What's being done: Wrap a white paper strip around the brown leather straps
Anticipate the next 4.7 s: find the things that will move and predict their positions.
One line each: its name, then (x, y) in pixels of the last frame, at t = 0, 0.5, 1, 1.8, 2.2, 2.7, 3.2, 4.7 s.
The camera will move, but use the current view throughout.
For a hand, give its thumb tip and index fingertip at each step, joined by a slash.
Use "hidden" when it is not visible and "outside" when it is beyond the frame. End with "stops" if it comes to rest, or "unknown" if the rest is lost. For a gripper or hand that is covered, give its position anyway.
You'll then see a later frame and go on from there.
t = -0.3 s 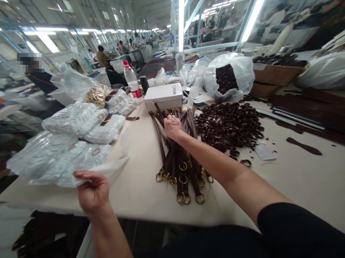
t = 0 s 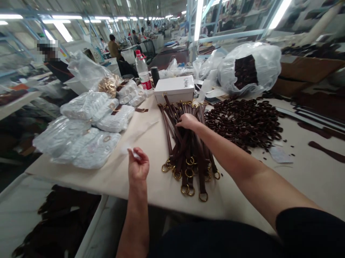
white paper sleeve: (136, 140) (134, 139) (144, 143) (141, 175) (140, 176) (160, 191) (182, 205) (202, 217)
brown leather strap with gold rings: (186, 138) (231, 166) (229, 184) (224, 211) (205, 217) (218, 211) (194, 210) (201, 211)
left hand: (129, 147)/(131, 151) (136, 145)/(139, 144) (154, 154)/(156, 153) (177, 192)/(173, 186) (176, 197)/(174, 189) (211, 214)/(203, 195) (176, 195)/(179, 188) (167, 205)/(188, 194)
right hand: (177, 126)/(180, 125) (181, 153)/(184, 160) (178, 165)/(184, 173) (229, 217)/(236, 230) (208, 228)/(203, 228) (238, 220)/(221, 201) (225, 233)/(227, 231) (207, 222)/(202, 223)

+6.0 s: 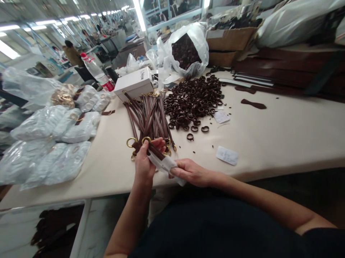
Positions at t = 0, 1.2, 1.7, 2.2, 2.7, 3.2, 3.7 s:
white paper sleeve: (168, 167) hidden (179, 156) (181, 177) (177, 182) stops
brown leather strap with gold rings: (156, 153) (149, 141) (175, 137) (174, 148) (169, 151) (171, 152) (172, 150)
brown leather tab: (253, 104) (253, 104) (251, 104) (212, 123) (184, 148) (190, 145) (188, 151)
left hand: (147, 140)/(158, 141) (156, 136)/(162, 138) (185, 134)/(185, 136) (183, 141)/(183, 145) (179, 146)/(176, 151) (181, 146)/(181, 153) (183, 149)/(180, 154)
right hand: (169, 172)/(172, 178) (229, 105)/(225, 106) (247, 104)/(251, 103) (217, 116)/(217, 117) (188, 147)/(189, 143) (192, 144)/(188, 147) (185, 154)/(184, 149)

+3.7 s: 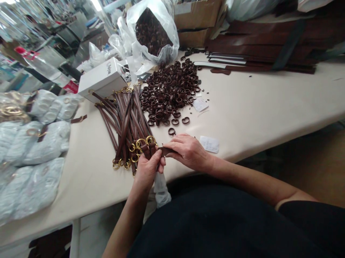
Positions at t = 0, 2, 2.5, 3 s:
white paper sleeve: (161, 189) hidden hidden (189, 181)
brown leather strap with gold rings: (150, 153) hidden hidden (197, 173)
brown leather tab: (167, 151) hidden hidden (214, 159)
brown leather tab: (220, 71) (220, 71) (212, 74) (218, 93)
right hand: (164, 154)/(164, 148) (217, 76)/(220, 74) (211, 82)/(215, 78) (215, 94)/(217, 94)

